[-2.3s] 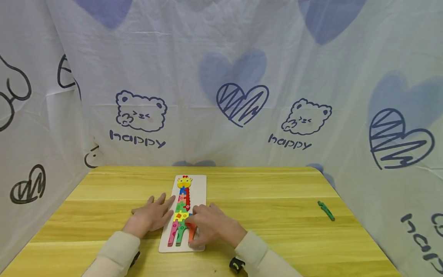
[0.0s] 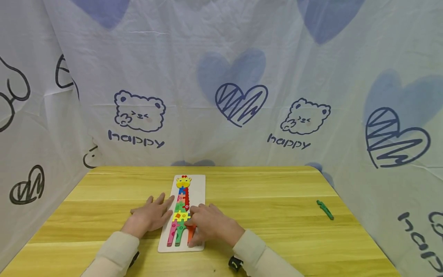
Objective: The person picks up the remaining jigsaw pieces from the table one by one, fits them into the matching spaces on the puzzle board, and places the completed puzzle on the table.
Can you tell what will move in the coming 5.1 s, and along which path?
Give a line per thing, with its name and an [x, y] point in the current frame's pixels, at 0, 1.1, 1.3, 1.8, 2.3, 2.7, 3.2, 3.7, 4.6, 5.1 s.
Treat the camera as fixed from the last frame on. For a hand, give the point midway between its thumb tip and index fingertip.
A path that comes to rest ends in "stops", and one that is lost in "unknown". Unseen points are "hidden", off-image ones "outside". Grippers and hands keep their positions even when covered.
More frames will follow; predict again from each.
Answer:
right hand: [185, 231] [185, 230] [185, 229] [197, 217] [235, 204] [260, 202] [289, 201] [310, 207] [318, 209] [310, 206]

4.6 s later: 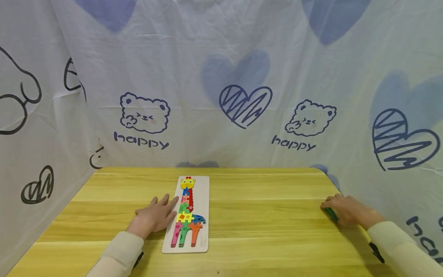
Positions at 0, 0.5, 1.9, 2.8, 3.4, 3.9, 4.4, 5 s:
dark green giraffe leg puzzle piece: [332, 214] [323, 210] [253, 210] [233, 219] [223, 224] [211, 230] [205, 233] [204, 234]
right hand: [323, 211] [315, 208] [248, 207] [230, 215] [220, 222] [208, 228] [202, 231] [200, 232]

